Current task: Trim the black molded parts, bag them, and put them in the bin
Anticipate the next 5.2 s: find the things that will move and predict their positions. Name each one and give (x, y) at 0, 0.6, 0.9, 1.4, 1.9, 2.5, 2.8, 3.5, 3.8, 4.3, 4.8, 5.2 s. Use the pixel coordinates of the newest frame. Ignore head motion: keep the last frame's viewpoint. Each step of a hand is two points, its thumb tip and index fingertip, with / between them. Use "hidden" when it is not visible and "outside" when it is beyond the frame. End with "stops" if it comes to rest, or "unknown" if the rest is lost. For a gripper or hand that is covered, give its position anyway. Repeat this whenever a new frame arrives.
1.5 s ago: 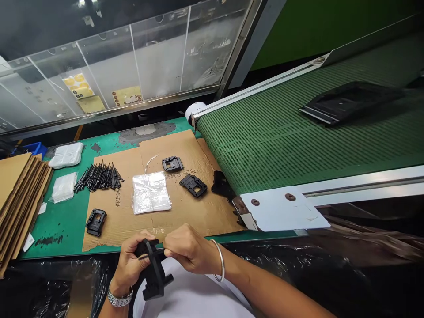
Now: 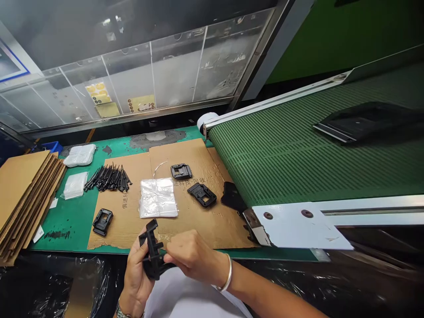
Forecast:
black molded plastic part: (153, 250) (154, 258) (148, 279) (141, 257) (152, 244) (174, 232) stops
thin black trimming tool: (163, 255) (164, 238) (161, 240) (194, 215) (201, 213) stops
clear plastic bag: (158, 198) (158, 198) (158, 198) (158, 198) (158, 198) (158, 198) (158, 198) (148, 194) (151, 223) (164, 226) (168, 234) (171, 227)
left hand: (152, 240)/(149, 234) (148, 243)/(141, 224) (153, 257)/(163, 245) (150, 253)/(147, 262) unknown
right hand: (165, 257)/(175, 262) (170, 241)/(178, 253) (171, 238)/(177, 249) (201, 221)/(200, 222) (151, 260)/(150, 241) (147, 210)/(149, 206) (149, 200)/(147, 202) (148, 187)/(153, 194) (145, 203)/(149, 213) (150, 225)/(163, 232) (166, 223)/(175, 233) (183, 216)/(186, 221)

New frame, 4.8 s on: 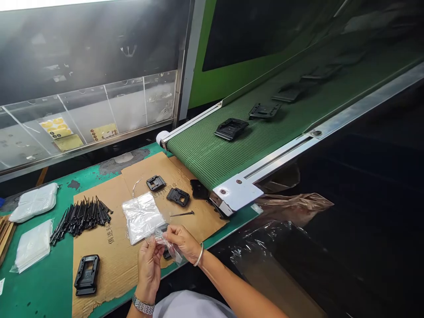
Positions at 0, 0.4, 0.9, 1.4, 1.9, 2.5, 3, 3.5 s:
black molded plastic part: (168, 252) (168, 252) (169, 246) (169, 240) (171, 258) (169, 252) (185, 265) outside
clear plastic bag: (166, 246) (165, 238) (160, 252) (148, 252) (161, 255) (172, 250) (197, 273) outside
left hand: (155, 238)/(156, 237) (159, 241)/(153, 239) (153, 247)/(156, 242) (136, 253)/(139, 256) (156, 262)/(157, 260) (193, 267)/(195, 261) (174, 281)/(169, 272) outside/(141, 317)
right hand: (162, 234)/(172, 241) (172, 221)/(176, 225) (163, 243)/(158, 240) (174, 246)/(176, 248) (176, 255)/(176, 259) (182, 255)/(177, 232) (201, 275)/(196, 269) (202, 316)/(190, 292)

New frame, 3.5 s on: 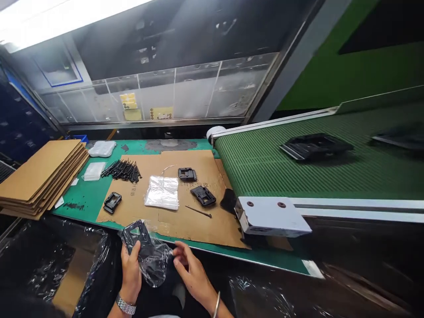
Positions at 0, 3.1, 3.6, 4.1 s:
black molded plastic part: (315, 147) (217, 200) hidden hidden
right hand: (171, 261)/(171, 247) (217, 218)/(215, 192) unknown

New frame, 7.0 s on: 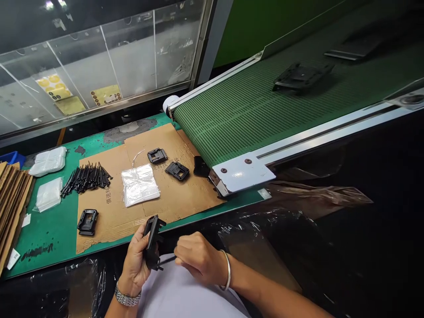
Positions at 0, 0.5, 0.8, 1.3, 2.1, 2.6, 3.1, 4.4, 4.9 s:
thin black trimming tool: (168, 260) (159, 227) (153, 258) (158, 308) (158, 238) (154, 260) (152, 236) (180, 194) (180, 194)
black molded plastic part: (153, 242) (158, 271) (158, 286) (148, 277) (146, 243) (144, 247) (146, 251) (138, 221) (155, 207)
left hand: (155, 233)/(153, 218) (150, 246)/(151, 229) (147, 266)/(158, 252) (139, 256)/(141, 243) (141, 228)/(140, 221) (140, 231)/(141, 231) (138, 236)/(136, 221) (142, 224)/(144, 222) (129, 214)/(129, 213)
right hand: (175, 262)/(181, 267) (170, 231)/(177, 243) (167, 257)/(175, 266) (176, 298)/(187, 302) (166, 244)/(164, 250) (160, 262)/(171, 264) (158, 237)/(164, 246) (140, 235)/(137, 220) (153, 198)/(153, 192)

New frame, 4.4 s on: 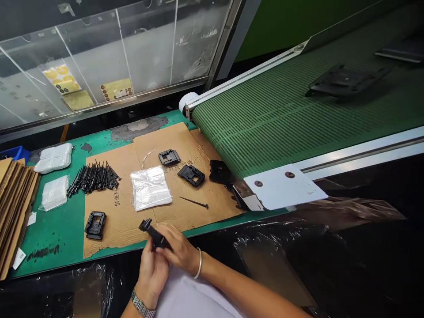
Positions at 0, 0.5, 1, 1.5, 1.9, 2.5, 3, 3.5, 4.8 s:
black molded plastic part: (154, 234) (170, 217) (188, 214) (182, 236) (173, 222) stops
clear plastic bag: (151, 188) (151, 188) (151, 188) (151, 188) (151, 188) (151, 188) (151, 188) (150, 180) (179, 225)
left hand: (156, 235)/(158, 233) (140, 221)/(139, 219) (155, 216)/(155, 215) unknown
right hand: (158, 252)/(153, 233) (166, 204)/(165, 197) (176, 202)/(167, 210) (166, 216)/(158, 223) (172, 211)/(172, 211) (143, 200)/(145, 199) (147, 189)/(145, 192) (144, 177)/(143, 182) (197, 222)/(196, 228)

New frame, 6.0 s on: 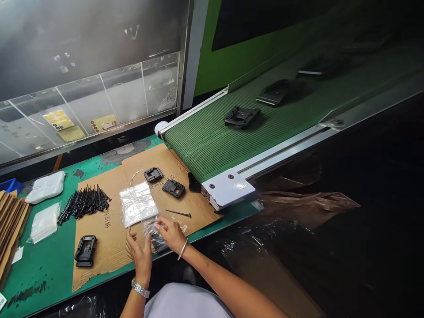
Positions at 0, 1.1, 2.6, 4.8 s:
black molded plastic part: (158, 238) (161, 244) (203, 243) hidden
clear plastic bag: (155, 236) (150, 241) (209, 252) hidden
left hand: (148, 235)/(140, 229) (145, 242)/(146, 241) (208, 239)/(205, 236) unknown
right hand: (155, 226)/(158, 229) (166, 243)/(167, 245) (224, 294)/(224, 310) (342, 291)/(319, 285)

